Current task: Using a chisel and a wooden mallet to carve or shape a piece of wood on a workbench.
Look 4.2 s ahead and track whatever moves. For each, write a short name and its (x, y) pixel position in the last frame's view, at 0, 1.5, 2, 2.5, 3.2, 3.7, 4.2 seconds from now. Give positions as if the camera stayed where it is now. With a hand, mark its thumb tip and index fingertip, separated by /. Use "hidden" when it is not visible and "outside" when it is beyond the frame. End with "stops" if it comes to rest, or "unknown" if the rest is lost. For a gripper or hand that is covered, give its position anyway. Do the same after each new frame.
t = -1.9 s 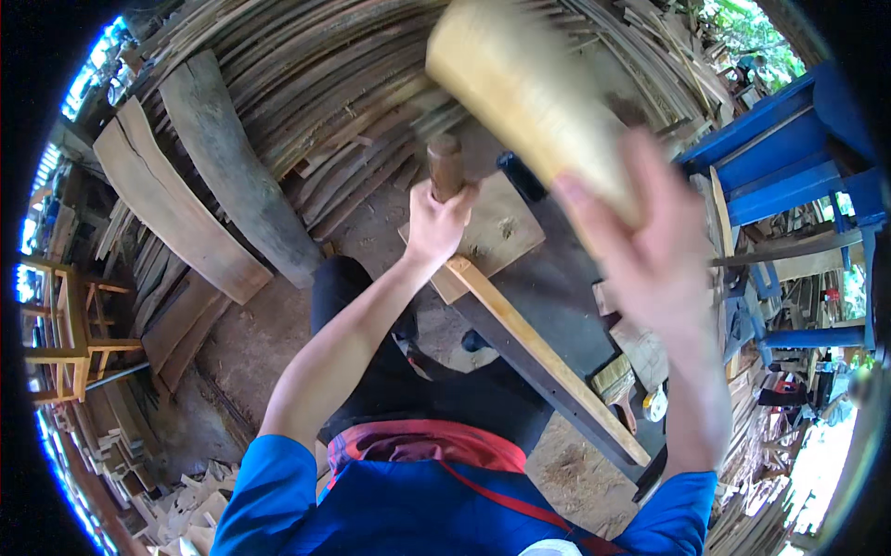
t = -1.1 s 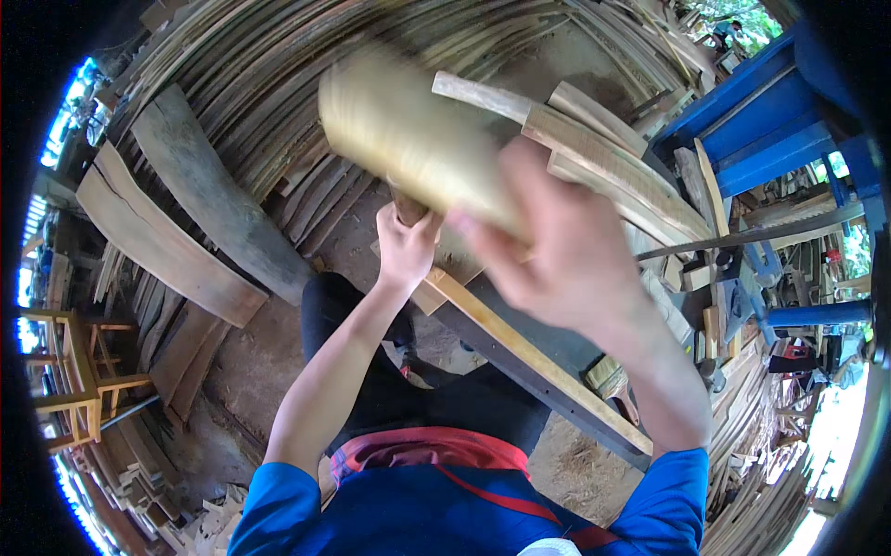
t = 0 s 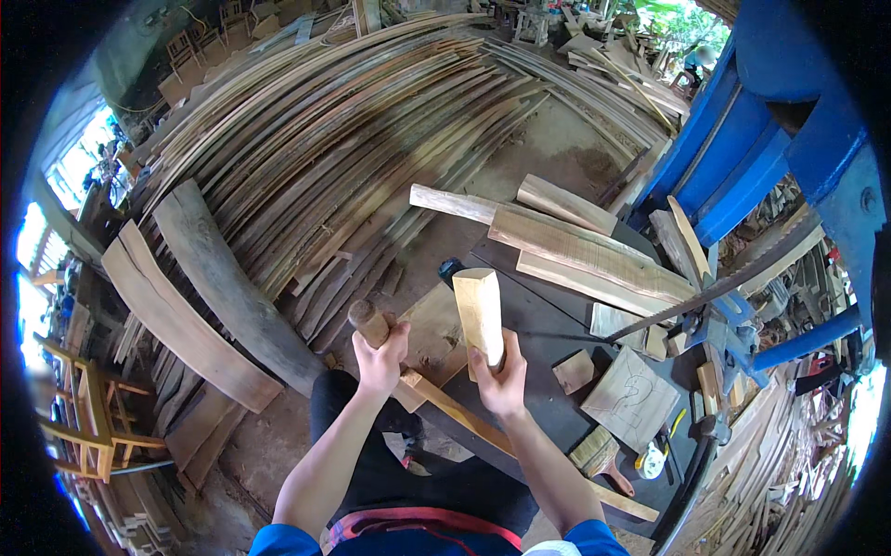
wooden-handled chisel: (373, 328) (400, 324) (383, 333) (388, 335) (393, 312) (323, 338) (356, 314)
pale wooden block mallet: (480, 318) (495, 300) (486, 306) (472, 312) stops
left hand: (404, 320)/(396, 333) (427, 324)/(417, 341) (413, 328)/(406, 341) (417, 333)/(409, 342) (417, 328)/(418, 323) (325, 316)/(326, 335) (376, 295)/(363, 317)
right hand: (475, 349)/(487, 332) (505, 327)/(508, 314) (494, 336)/(506, 316) (485, 340)/(497, 319) (478, 342)/(489, 323) (479, 337)/(493, 315) (481, 336)/(496, 314)

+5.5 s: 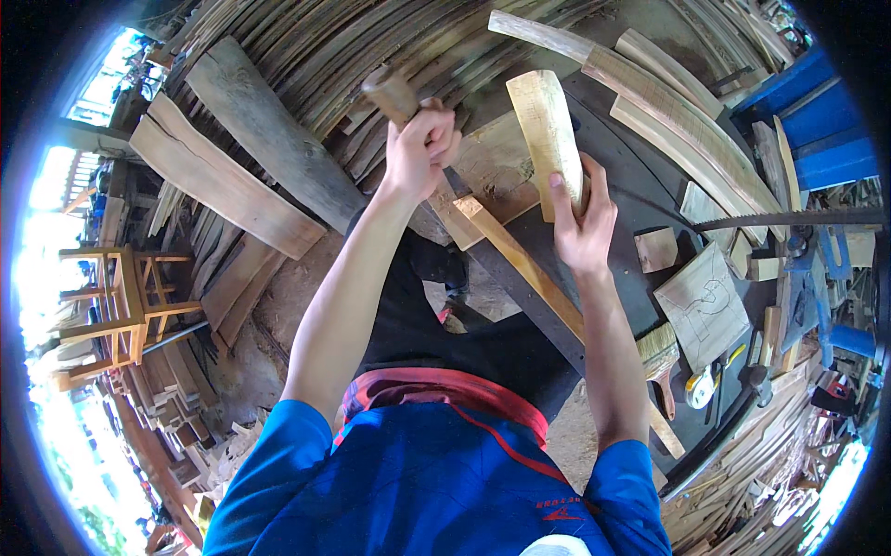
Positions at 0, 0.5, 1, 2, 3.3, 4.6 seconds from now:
wooden-handled chisel: (415, 125) (432, 118) (457, 128) (447, 118) (400, 162) (434, 116)
pale wooden block mallet: (547, 143) (551, 139) (533, 108) (484, 79) (550, 148) (556, 154)
left hand: (441, 110)/(420, 134) (465, 111)/(447, 128) (484, 131)/(475, 150) (482, 118)/(475, 141) (429, 147)/(417, 157) (473, 107)/(457, 130)
right hand: (559, 174)/(577, 156) (562, 173)/(580, 155) (550, 166)/(589, 122) (536, 149)/(570, 115) (559, 178)/(569, 178) (566, 179)/(567, 181)

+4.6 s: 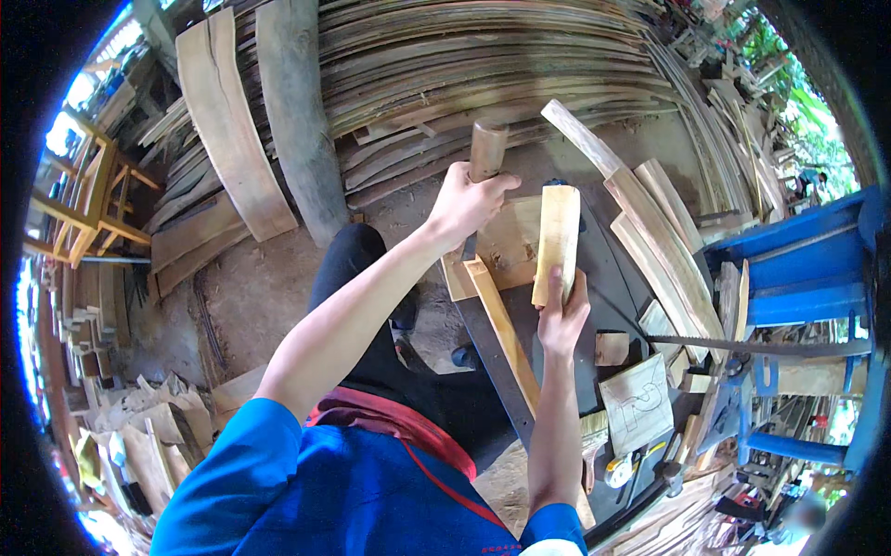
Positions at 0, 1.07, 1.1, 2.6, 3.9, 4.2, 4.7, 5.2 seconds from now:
wooden-handled chisel: (482, 175) (485, 171) (481, 169) (482, 172) (489, 199) (511, 213) (519, 216) (512, 221)
pale wooden block mallet: (557, 245) (551, 241) (551, 240) (549, 244) (544, 187) (573, 191) (647, 171) (632, 174)
left hand: (516, 182)/(495, 196) (516, 176)/(498, 193) (513, 175)/(495, 191) (507, 183)/(495, 199) (514, 199)/(513, 203) (530, 223)/(515, 227) (537, 224)/(521, 232) (535, 226)/(516, 236)
right hand: (559, 269)/(556, 270) (555, 267)/(553, 269) (556, 267)/(553, 270) (551, 268)/(551, 267) (558, 269)/(601, 229) (590, 271)/(632, 232) (620, 260)/(673, 223) (617, 273)/(678, 229)

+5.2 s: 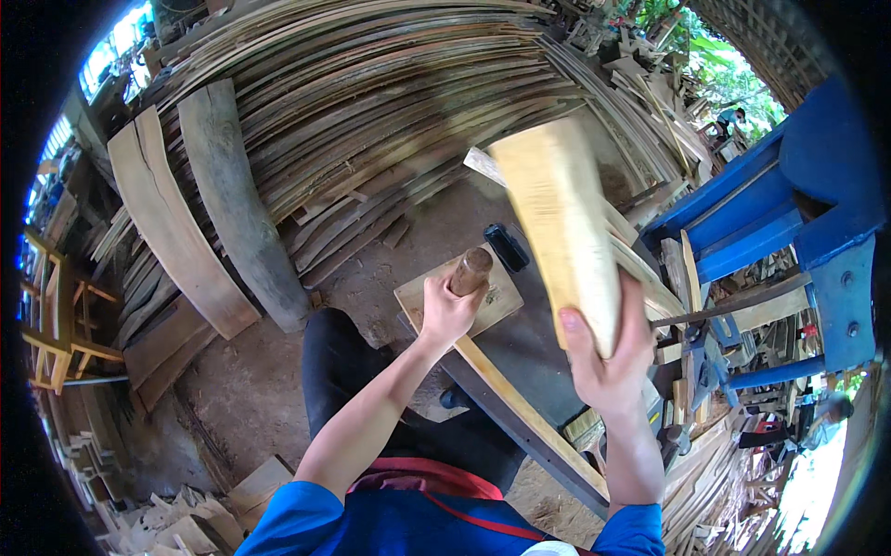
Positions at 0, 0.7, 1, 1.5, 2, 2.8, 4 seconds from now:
wooden-handled chisel: (466, 278) (454, 279) (443, 268) (357, 333) (375, 287) (444, 242) (438, 266)
pale wooden block mallet: (560, 229) (505, 280) (579, 260) (530, 286) (527, 287) (525, 289) (617, 232)
left hand: (488, 277)/(473, 290) (474, 280)/(466, 287) (470, 271)/(459, 283) (379, 319)/(389, 322) (408, 273)/(402, 292) (473, 246)/(455, 266) (467, 274)/(451, 291)
right hand: (566, 312)/(607, 261) (523, 351)/(558, 317) (564, 312)/(573, 287) (529, 315)/(530, 307) (526, 318)/(528, 309) (526, 317)/(527, 309) (570, 299)/(603, 251)

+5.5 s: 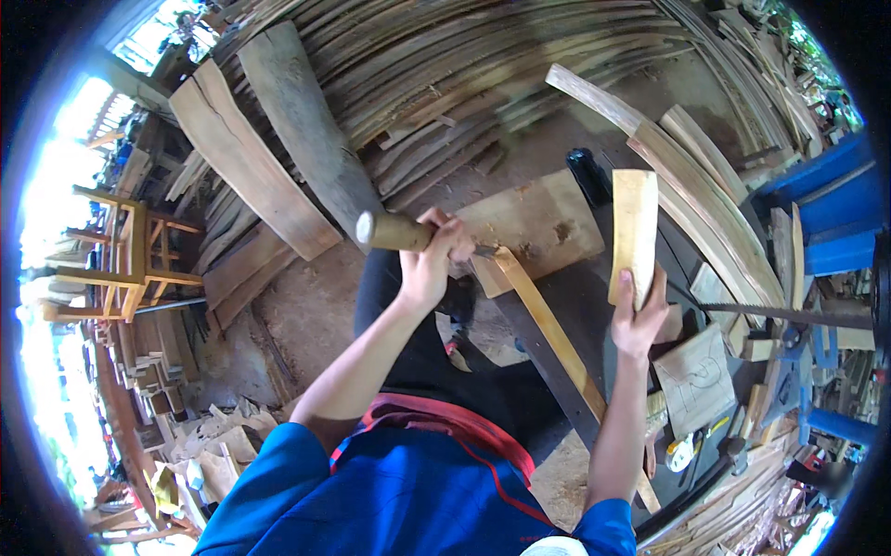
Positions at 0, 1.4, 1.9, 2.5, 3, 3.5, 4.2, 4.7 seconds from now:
wooden-handled chisel: (419, 238) (448, 236) (372, 204) (474, 270) (477, 261) (466, 262) (434, 233) (434, 230)
pale wooden block mallet: (633, 236) (613, 240) (603, 240) (611, 239) (620, 242) (629, 239) stops
long curved wooden strip: (574, 368) (574, 368) (574, 368) (574, 368) (574, 368) (579, 373) (565, 342) (558, 342)
left hand: (457, 221)/(443, 237) (484, 224)/(474, 240) (386, 182)/(383, 212) (505, 283)/(503, 246) (507, 280)/(503, 246) (492, 279)/(485, 252) (465, 243)/(452, 242) (464, 234)/(452, 242)
right hand: (628, 272)/(643, 257) (613, 269)/(625, 259) (602, 270)/(621, 260) (614, 272)/(642, 257) (620, 273)/(649, 253) (539, 342)/(562, 302) (530, 312)/(542, 293) (530, 312)/(539, 294)

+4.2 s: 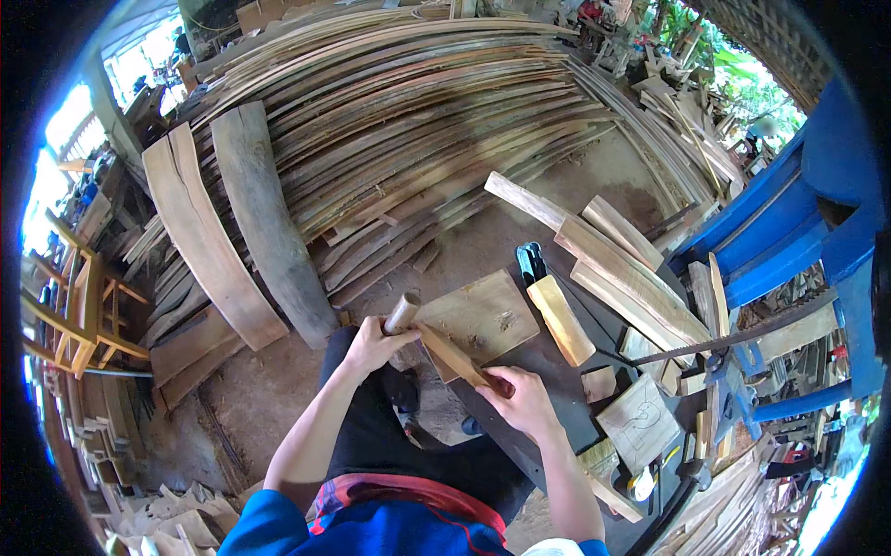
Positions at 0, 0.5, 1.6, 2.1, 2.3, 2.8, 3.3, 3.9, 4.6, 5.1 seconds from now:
wooden-handled chisel: (393, 325) (392, 322) (366, 292) (346, 292) (351, 292) (400, 270) (424, 274) (438, 310) (405, 311) (388, 310)
long curved wooden strip: (518, 409) (509, 408) (544, 424) (518, 420) (517, 421) (519, 427) (524, 428) (540, 440) (536, 435) (531, 432)
left hand: (421, 334)/(408, 333) (420, 325)/(408, 333) (389, 275)/(378, 290) (373, 271)/(365, 289) (374, 272)/(372, 291) (428, 249)/(418, 263) (453, 257)/(443, 276) (484, 316)/(459, 315) (439, 313)/(418, 317) (424, 304)/(399, 308)
right hand: (483, 389)/(491, 372) (483, 389)/(489, 373) (507, 409)/(519, 396) (503, 399)/(512, 392) (500, 405)/(510, 395) (497, 413)/(511, 403) (498, 412)/(511, 404) (495, 414)/(509, 406) (496, 414)/(509, 407) (496, 412)/(512, 399)

